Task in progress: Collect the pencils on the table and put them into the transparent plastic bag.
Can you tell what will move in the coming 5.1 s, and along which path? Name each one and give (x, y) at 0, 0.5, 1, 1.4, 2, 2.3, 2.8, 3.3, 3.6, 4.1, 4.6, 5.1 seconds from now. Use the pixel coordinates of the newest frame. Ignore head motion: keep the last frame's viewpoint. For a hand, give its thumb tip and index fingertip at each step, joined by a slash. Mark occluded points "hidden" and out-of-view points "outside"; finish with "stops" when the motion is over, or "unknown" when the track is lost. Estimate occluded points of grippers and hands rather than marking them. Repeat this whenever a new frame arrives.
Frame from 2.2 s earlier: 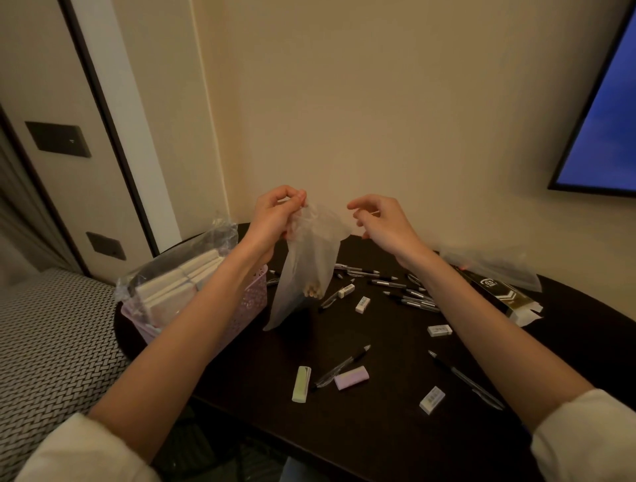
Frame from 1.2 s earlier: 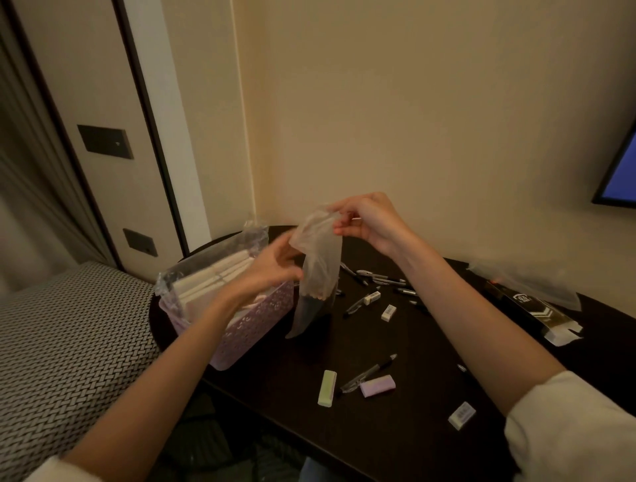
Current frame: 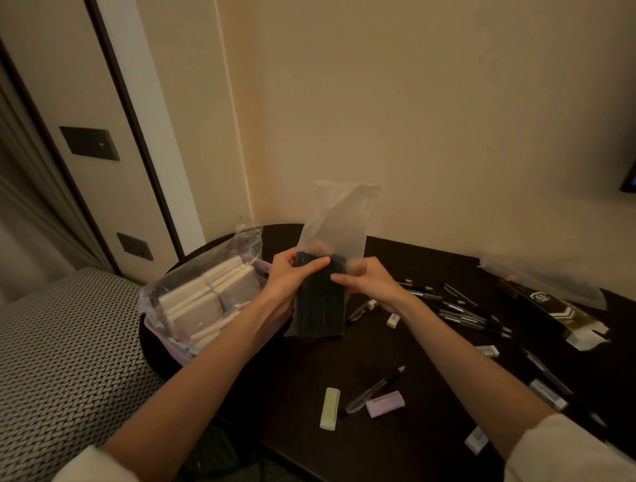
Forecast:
translucent plastic bag of green pencils: (325, 270) (335, 282) (339, 283) (338, 281) (343, 284) (344, 282) (344, 285) (344, 288) (344, 289) (344, 289) (343, 292) (343, 295)
left hand: (328, 260)/(321, 251) (327, 248)/(333, 245) (310, 209)/(320, 209) (312, 220)/(318, 222) (305, 212)/(299, 201) (303, 209)/(311, 205) (316, 233)/(313, 209) (312, 220)/(313, 220) (310, 222)/(311, 221) (301, 225)/(314, 226) (309, 244)/(310, 232) (311, 237)/(315, 241)
right hand: (334, 276)/(332, 276) (347, 258)/(342, 254) (351, 263)/(347, 261) (355, 237)/(349, 236) (373, 209)/(377, 206) (383, 208)/(381, 202) (363, 234)/(362, 207) (369, 225)/(367, 225) (371, 224)/(369, 222) (377, 218)/(371, 214) (365, 250)/(360, 228) (364, 240)/(364, 241)

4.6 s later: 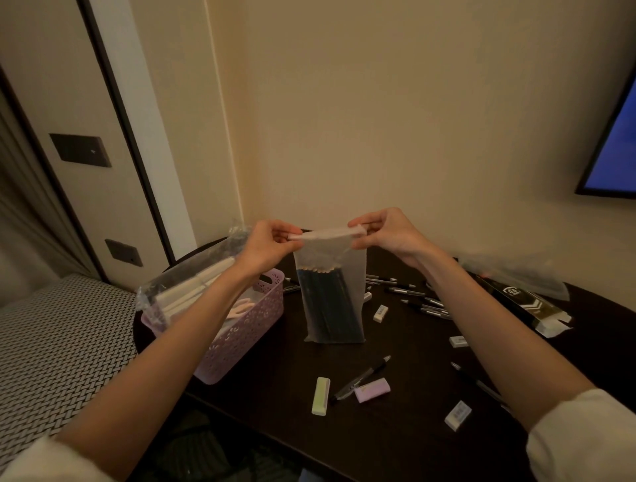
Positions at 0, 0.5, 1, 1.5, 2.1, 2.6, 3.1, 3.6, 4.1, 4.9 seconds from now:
translucent plastic bag of green pencils: (332, 286) (331, 288) (334, 292) (334, 297) (335, 292) (276, 262) (246, 254) (230, 280) (220, 264) (225, 294)
left hand: (300, 242)/(300, 231) (302, 235)/(305, 239) (305, 244)/(305, 241) (305, 253)/(305, 254) (303, 256)/(303, 258) (236, 210)/(232, 218) (184, 259)/(185, 259) (177, 315)/(180, 312) (141, 256)/(151, 257) (235, 237)/(235, 248)
right hand: (351, 247)/(347, 227) (350, 238)/(351, 239) (357, 237)/(355, 232) (351, 258)/(347, 252) (347, 243)/(343, 245) (286, 204)/(286, 206) (202, 207)/(217, 216) (166, 263)/(174, 266) (175, 208)/(181, 218) (268, 264)/(264, 263)

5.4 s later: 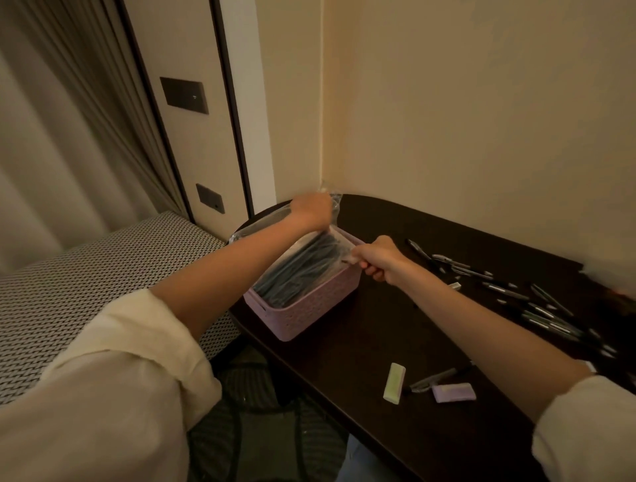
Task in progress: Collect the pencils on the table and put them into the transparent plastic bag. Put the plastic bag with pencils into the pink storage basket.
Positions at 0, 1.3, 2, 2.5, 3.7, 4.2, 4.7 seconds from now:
black and gold pen box: outside outside outside outside (569, 310) (495, 321) (422, 269)
left hand: (328, 222)/(323, 216) (285, 302)/(297, 287) (370, 272)/(376, 261) (487, 314)/(495, 304) (528, 284)/(485, 245) (442, 339)/(456, 294) (402, 293)/(394, 248)
right hand: (354, 254)/(357, 255) (327, 271)/(330, 276) (425, 278)/(424, 259) (603, 361)/(603, 339) (557, 317)/(590, 293) (487, 330)/(513, 280) (457, 366)/(447, 361)

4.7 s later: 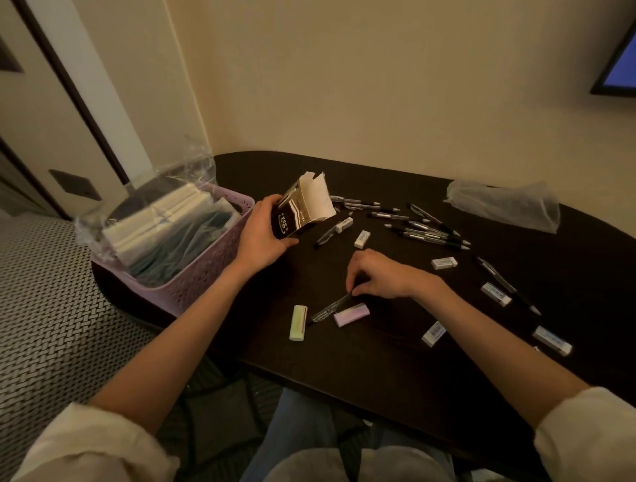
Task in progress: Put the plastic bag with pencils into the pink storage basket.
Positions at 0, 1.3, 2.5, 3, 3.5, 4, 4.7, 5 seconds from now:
black and gold pen box: (298, 209) (311, 186) (308, 187) (308, 188) (302, 188) (297, 189) stops
black and silver pen: (333, 307) (365, 182) (334, 193) hidden hidden hidden hidden hidden
black and silver pen: (331, 234) (331, 234) (331, 234) (331, 234) (329, 233) (335, 228) (331, 166) (320, 181)
left hand: (297, 238)/(280, 195) (302, 211)/(288, 175) (297, 208)/(285, 172) (299, 207)/(282, 171) (294, 207)/(280, 172) stops
right hand: (354, 291)/(345, 289) (360, 185)/(356, 179) (339, 194)/(327, 183) (331, 203)/(315, 197) (339, 228)/(326, 221) (333, 234)/(326, 226) (332, 168)/(332, 148) (321, 179)/(313, 159)

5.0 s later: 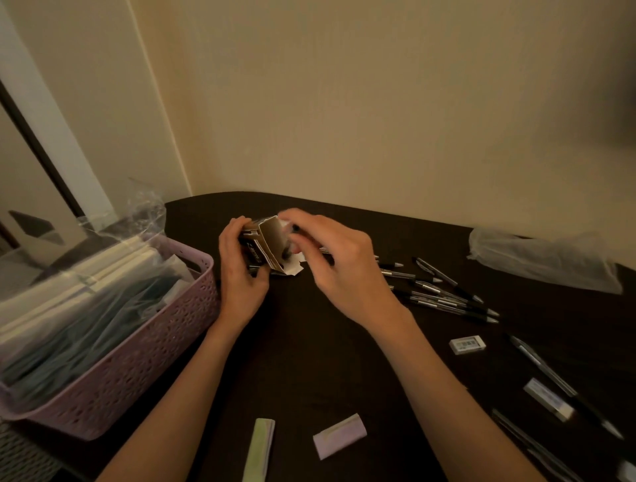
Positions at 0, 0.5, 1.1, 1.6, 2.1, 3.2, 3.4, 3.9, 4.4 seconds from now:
black and gold pen box: (268, 245) (271, 246) (290, 251) (299, 258) (287, 250) (279, 242) (280, 244) (286, 244) (314, 250)
black and silver pen: (289, 244) (288, 263) hidden hidden hidden hidden hidden hidden hidden
black and silver pen: (435, 303) (435, 303) (435, 303) (425, 302) (368, 230) (315, 263) (312, 254) (310, 265) hidden
black and silver pen: (456, 306) (456, 306) (456, 306) (456, 306) (456, 306) (456, 306) (456, 306) (456, 306) (440, 309)
left hand: (269, 263)/(249, 217) (270, 264)/(250, 218) (279, 273)/(266, 227) (286, 277)/(277, 228) (272, 272)/(261, 227) (275, 267)/(256, 223) (275, 268)/(257, 224) (276, 269)/(261, 224) (306, 274)/(289, 227)
right hand: (294, 239)/(284, 211) (289, 265)/(294, 259) (372, 222)/(366, 225) (394, 290)/(393, 284) (349, 222)/(343, 214) (318, 266)/(310, 252) (310, 247)/(309, 241) (315, 255)/(307, 247) (423, 305)/(419, 295)

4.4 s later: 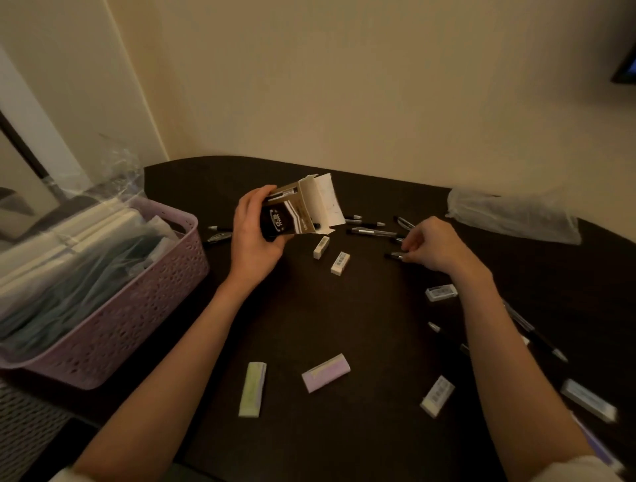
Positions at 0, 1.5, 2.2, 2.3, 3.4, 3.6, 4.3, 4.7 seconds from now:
black and gold pen box: (298, 209) (295, 203) (295, 209) (296, 209) (333, 223) (334, 227) (322, 225) (317, 224)
black and silver pen: (417, 259) (336, 211) (329, 217) (328, 218) hidden hidden hidden hidden
black and silver pen: (459, 344) (459, 344) (459, 344) (459, 344) (459, 344) (545, 409) (431, 242) (375, 219)
left hand: (291, 233)/(273, 186) (298, 227)/(274, 182) (300, 228)/(278, 184) (303, 226)/(281, 184) (324, 245)/(319, 195) (326, 250)/(321, 201) (317, 248)/(307, 197) (319, 248)/(305, 198)
right hand: (403, 259)/(399, 251) (318, 215)/(316, 203) (312, 221)/(315, 216) (312, 221)/(313, 214) (443, 307)/(446, 299) (441, 347)/(450, 324) (393, 243)/(375, 234) (345, 222)/(341, 208)

